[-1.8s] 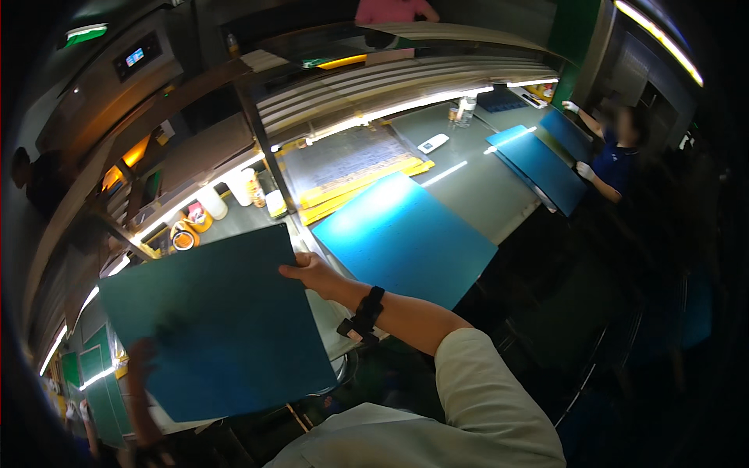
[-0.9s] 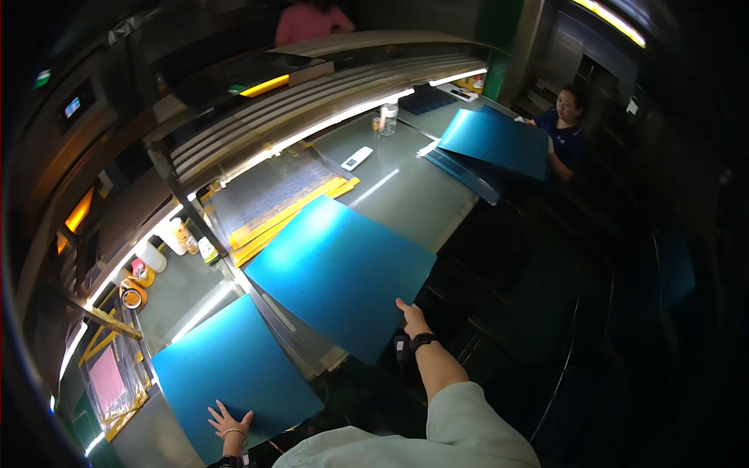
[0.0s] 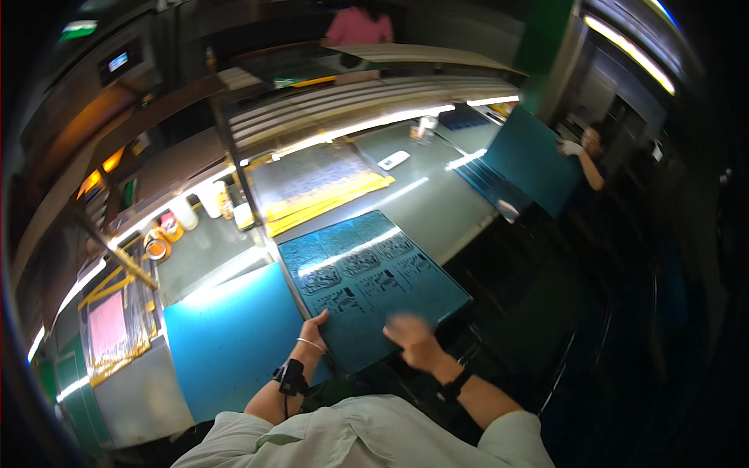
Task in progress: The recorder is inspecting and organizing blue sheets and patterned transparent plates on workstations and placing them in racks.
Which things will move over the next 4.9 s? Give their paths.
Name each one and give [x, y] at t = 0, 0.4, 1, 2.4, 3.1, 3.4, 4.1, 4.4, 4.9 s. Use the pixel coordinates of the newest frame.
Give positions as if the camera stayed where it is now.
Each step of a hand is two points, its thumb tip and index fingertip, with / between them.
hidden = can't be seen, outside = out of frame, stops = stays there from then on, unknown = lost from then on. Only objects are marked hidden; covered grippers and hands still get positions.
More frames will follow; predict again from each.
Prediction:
transparent circuit-patterned film: [372, 284] [360, 282] [331, 264] [231, 347] [233, 351] [244, 358] [249, 351] [249, 353] [254, 351]
left hand: [325, 308]/[337, 310] [317, 308]/[339, 307] [345, 312]/[339, 323] [162, 332]/[165, 332] [169, 343]/[174, 346] [180, 331]/[172, 327] [190, 324]/[182, 319] stops
right hand: [398, 348]/[388, 330] [364, 370]/[365, 366] [426, 300]/[421, 302] [343, 376]/[348, 376] [347, 372]/[354, 373] [362, 373]/[369, 372] [364, 374]/[365, 363] [306, 314]/[301, 292] [300, 283]/[299, 261]

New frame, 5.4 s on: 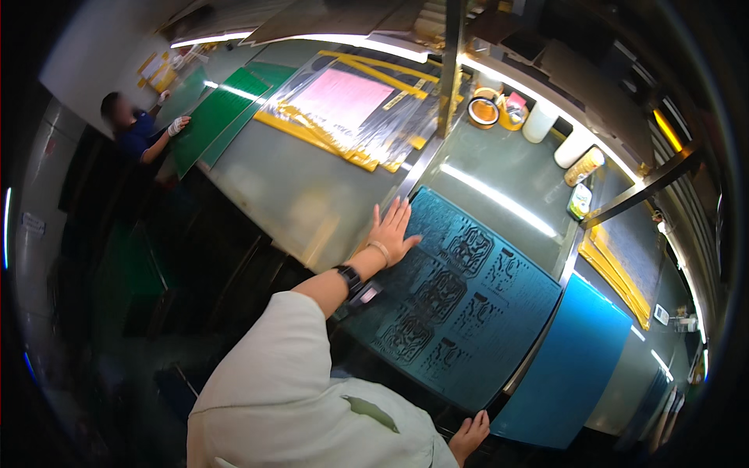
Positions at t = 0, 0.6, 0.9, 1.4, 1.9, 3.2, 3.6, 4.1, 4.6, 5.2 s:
blue sheet: [456, 302] [439, 305] [449, 313] [633, 332] hidden hidden hidden hidden hidden hidden
blue sheet: [570, 369] [570, 369] [570, 369] [570, 369] [570, 369] [540, 385] [562, 444] outside outside [492, 459]
transparent circuit-patterned film: [454, 302] [442, 303] [450, 309] [625, 311] hidden hidden hidden hidden hidden hidden
left hand: [417, 237]/[407, 207] [337, 317]/[339, 323] [340, 315]/[342, 320] [442, 248]/[449, 247] [469, 333]/[472, 331] [485, 324]/[464, 329] [558, 367]/[552, 359] [440, 416]/[446, 404] [470, 347]/[520, 326] [469, 345]/[519, 323]
right hand: [461, 422]/[486, 413] [495, 397]/[491, 393] [504, 392]/[505, 380] [570, 465]/[584, 446] unknown

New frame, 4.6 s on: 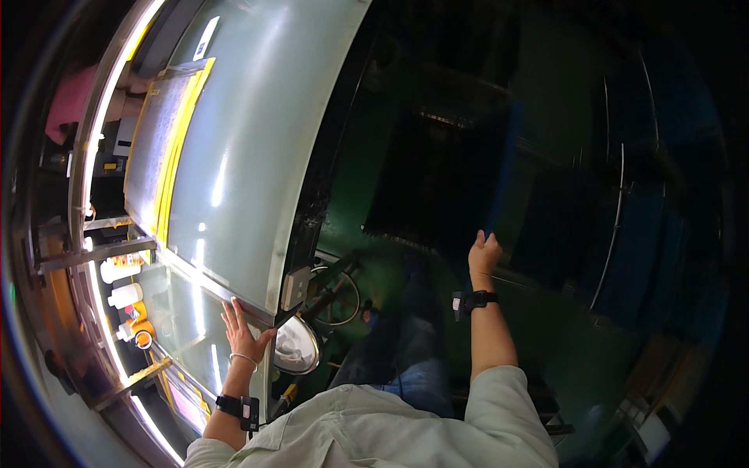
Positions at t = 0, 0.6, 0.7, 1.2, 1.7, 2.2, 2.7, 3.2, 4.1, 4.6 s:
blue sheet: [501, 181] [477, 178] [478, 177] [479, 177] [478, 177] [473, 177] hidden hidden hidden hidden
left hand: [274, 334]/[232, 299] [271, 338]/[229, 303] [270, 337]/[229, 302] [270, 339]/[229, 303] [273, 338]/[229, 303] [274, 337]/[231, 302] [284, 333]/[239, 300] [294, 317]/[247, 287] [373, 443]/[397, 427] [332, 448]/[343, 452]
right hand: [481, 229]/[485, 236] [464, 230]/[468, 229] [464, 229]/[468, 229] [463, 231]/[468, 231] [463, 231]/[468, 230] [461, 230]/[468, 228] [442, 234]/[441, 235] [417, 392]/[408, 382] [427, 427]/[422, 415] [422, 429]/[414, 434]

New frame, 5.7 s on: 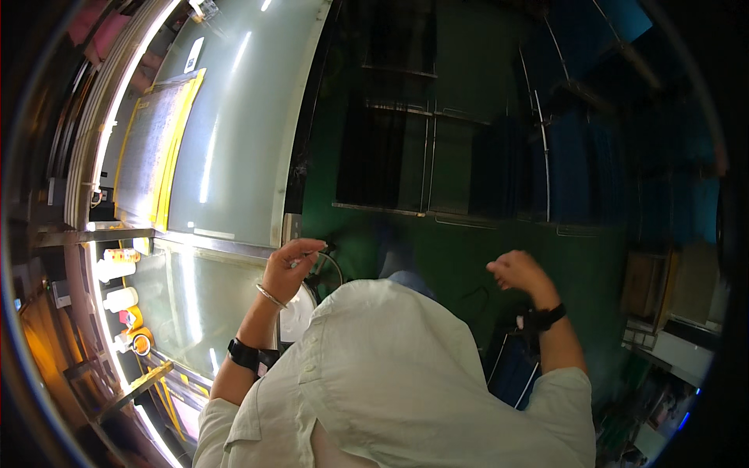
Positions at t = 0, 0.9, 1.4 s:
left hand: [315, 255]/[321, 248] [278, 291]/[249, 281] [297, 304]/[268, 299]
right hand: [491, 267]/[498, 274] [419, 262]/[420, 260] [440, 225]/[442, 222]

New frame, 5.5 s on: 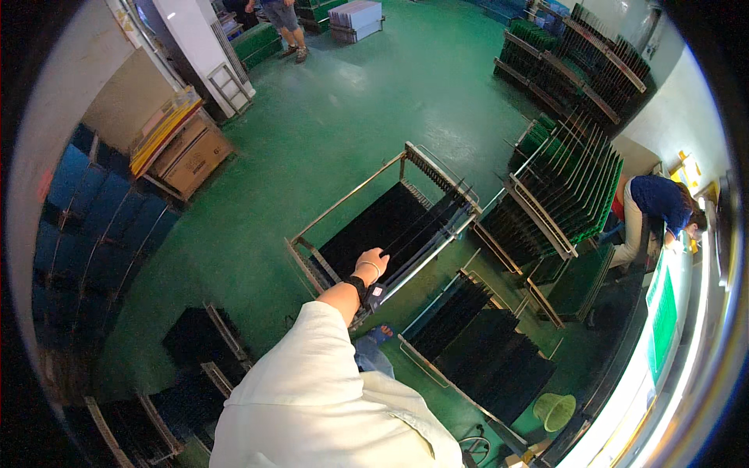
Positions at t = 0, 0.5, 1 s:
blue sheet: [424, 228] [421, 217] [348, 151]
left hand: [387, 254]/[380, 251] [382, 249]/[377, 251] [285, 167]/[283, 163]

